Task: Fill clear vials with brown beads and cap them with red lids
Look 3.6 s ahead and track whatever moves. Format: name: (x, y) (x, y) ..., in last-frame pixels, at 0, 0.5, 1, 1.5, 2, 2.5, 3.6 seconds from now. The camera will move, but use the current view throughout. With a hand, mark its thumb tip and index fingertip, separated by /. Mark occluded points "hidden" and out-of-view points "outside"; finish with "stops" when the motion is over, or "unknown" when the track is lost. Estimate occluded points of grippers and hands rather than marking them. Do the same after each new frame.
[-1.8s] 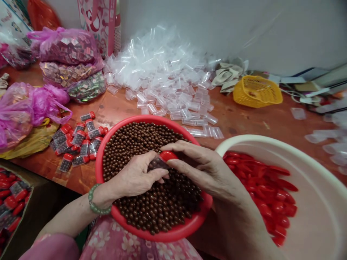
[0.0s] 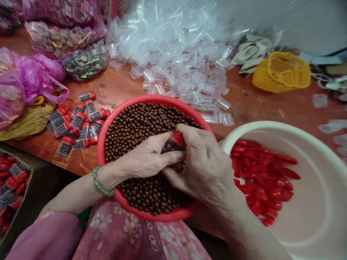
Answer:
clear vial of brown beads: (171, 147) (173, 141) (160, 139) (104, 127) (76, 120) stops
red vial lid: (178, 139) (182, 133) (167, 128) (111, 120) (83, 116) stops
clear vial of brown beads: hidden hidden hidden (159, 142) (160, 140) (164, 143) (161, 152)
left hand: (208, 157)/(195, 152) (200, 152)/(188, 150) (177, 148)/(186, 142) (75, 110)/(73, 105) (139, 138)/(142, 128) (152, 142)/(155, 130) (173, 163)/(176, 149)
right hand: (165, 155)/(173, 123) (162, 154)/(181, 118) (151, 154)/(157, 110) (172, 137)/(168, 124) (160, 147)/(156, 133) (162, 152)/(157, 138) (167, 167)/(168, 147)

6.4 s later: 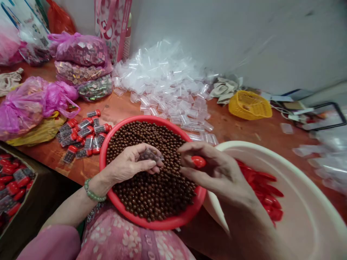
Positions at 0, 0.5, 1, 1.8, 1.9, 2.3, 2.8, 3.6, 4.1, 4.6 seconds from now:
clear vial of brown beads: (150, 155) (146, 155) (144, 148) (141, 145) (141, 144) (140, 145) (146, 151) (146, 155) stops
red vial lid: (198, 162) (164, 159) (167, 132) (159, 136) (158, 137) (155, 146) (151, 139) (151, 147) (150, 146) (149, 149)
left hand: (162, 165)/(160, 158) (157, 164)/(156, 159) (158, 155)/(150, 151) (161, 148)/(156, 140) (161, 148)/(154, 142) (157, 147)/(151, 143) (165, 159)/(160, 157) (163, 162)/(151, 164) (165, 161)/(159, 163) (168, 163)/(163, 166)
right hand: (180, 163)/(179, 152) (151, 166)/(161, 164) (167, 139)/(159, 135) (161, 137)/(159, 129) (160, 139)/(156, 133) (156, 153)/(151, 142) (152, 143)/(148, 132) (152, 149)/(145, 144) (144, 163)/(143, 138) (145, 165)/(144, 141)

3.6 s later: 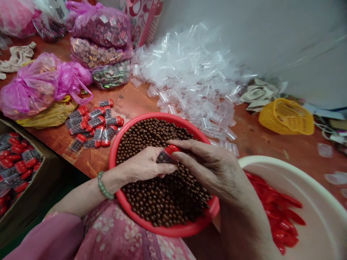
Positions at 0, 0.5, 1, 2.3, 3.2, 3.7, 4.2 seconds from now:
clear vial of brown beads: hidden hidden hidden hidden hidden (201, 124) (171, 144)
left hand: (186, 170)/(169, 169) (194, 172)/(179, 169) (197, 175)/(183, 173) (127, 107)/(130, 118) (166, 159)/(175, 166) unknown
right hand: (173, 153)/(165, 145) (159, 165)/(165, 139) (160, 167)/(165, 142) (211, 125)/(210, 117) (194, 117)/(197, 116) (195, 133)/(196, 123) (166, 140)/(173, 143)

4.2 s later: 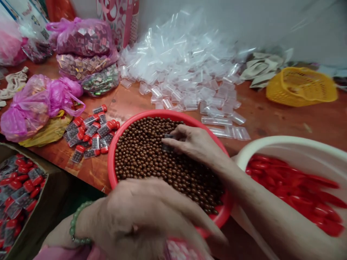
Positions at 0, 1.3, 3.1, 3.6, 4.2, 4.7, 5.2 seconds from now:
clear vial of brown beads: (169, 142) (157, 148) (152, 148) (152, 148) (151, 147) (141, 138) (146, 148)
red vial lid: hidden hidden hidden hidden (205, 157) (171, 142) (168, 153)
left hand: (150, 207)/(136, 205) (163, 153)/(168, 149) (155, 167)/(168, 142) (167, 157)/(165, 150) (180, 156)/(170, 147) (164, 145)/(154, 138) (173, 160)/(158, 153)
right hand: (163, 139)/(171, 141) (161, 149)/(162, 151) unknown

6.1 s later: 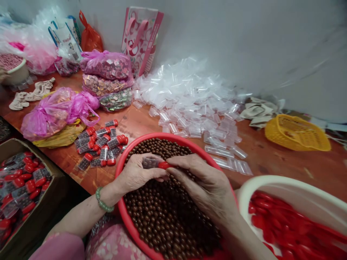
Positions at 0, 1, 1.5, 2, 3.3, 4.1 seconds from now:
clear vial of brown beads: (151, 162) (157, 168) (156, 168) (152, 161) (185, 158) (141, 148)
red vial lid: (164, 165) (164, 161) (163, 161) (156, 154) (201, 147) (142, 136)
left hand: (174, 173)/(166, 166) (179, 182)/(168, 180) (177, 179)/(164, 182) (170, 171)/(163, 177) (153, 152)/(162, 155) (145, 137)/(149, 144)
right hand: (171, 169)/(167, 166) (167, 165)/(166, 162) (164, 165)/(163, 164) (148, 184)/(155, 153) (162, 166)/(168, 140) (152, 161)/(156, 128)

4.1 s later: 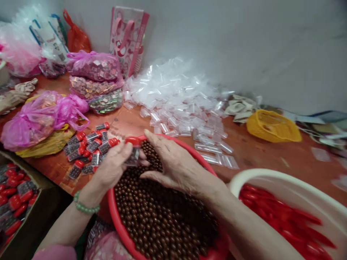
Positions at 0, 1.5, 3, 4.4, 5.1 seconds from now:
left hand: (135, 143)/(140, 149) (149, 213)/(134, 165) (149, 193)/(158, 163) (177, 193)/(174, 192) (183, 202)/(178, 190)
right hand: (145, 167)/(147, 132) (188, 124)/(191, 121) (165, 179)/(174, 179) (175, 193)/(178, 190) unknown

